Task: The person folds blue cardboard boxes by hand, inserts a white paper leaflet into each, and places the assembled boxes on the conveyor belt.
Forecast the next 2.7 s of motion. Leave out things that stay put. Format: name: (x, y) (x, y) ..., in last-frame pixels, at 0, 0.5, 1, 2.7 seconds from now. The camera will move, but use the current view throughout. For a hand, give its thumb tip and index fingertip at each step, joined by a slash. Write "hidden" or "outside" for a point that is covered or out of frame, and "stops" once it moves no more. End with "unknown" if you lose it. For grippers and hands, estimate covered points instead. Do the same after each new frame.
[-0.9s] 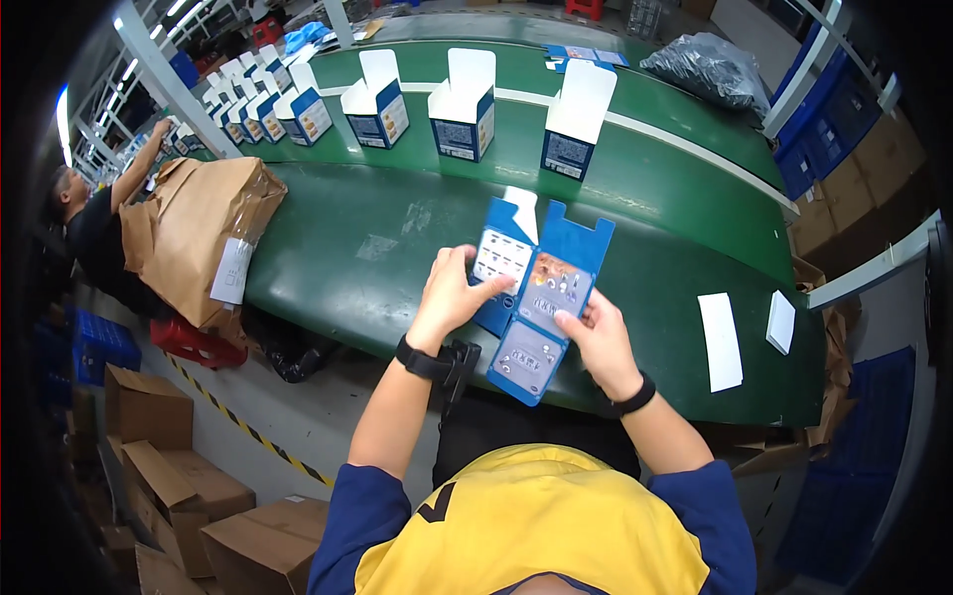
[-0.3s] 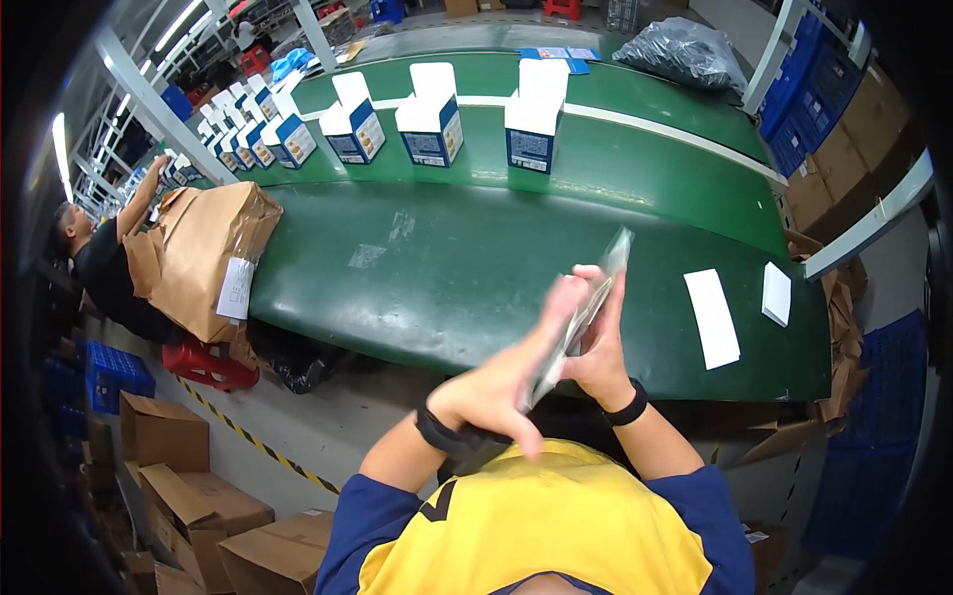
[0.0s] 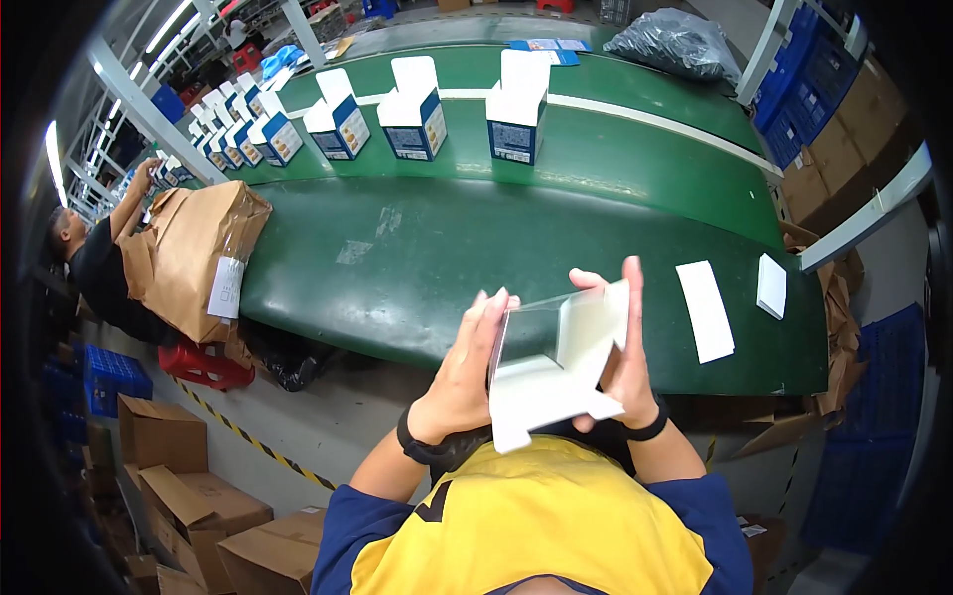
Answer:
blue cardboard box: (557, 357) (600, 364) (594, 373) (616, 254)
left hand: (531, 379)/(507, 293) (570, 400)/(588, 387) (575, 400)/(586, 368) (539, 316)/(578, 299)
right hand: (560, 444)/(635, 260) (624, 380)/(645, 264) (614, 361)/(619, 319) (644, 277)/(617, 220)

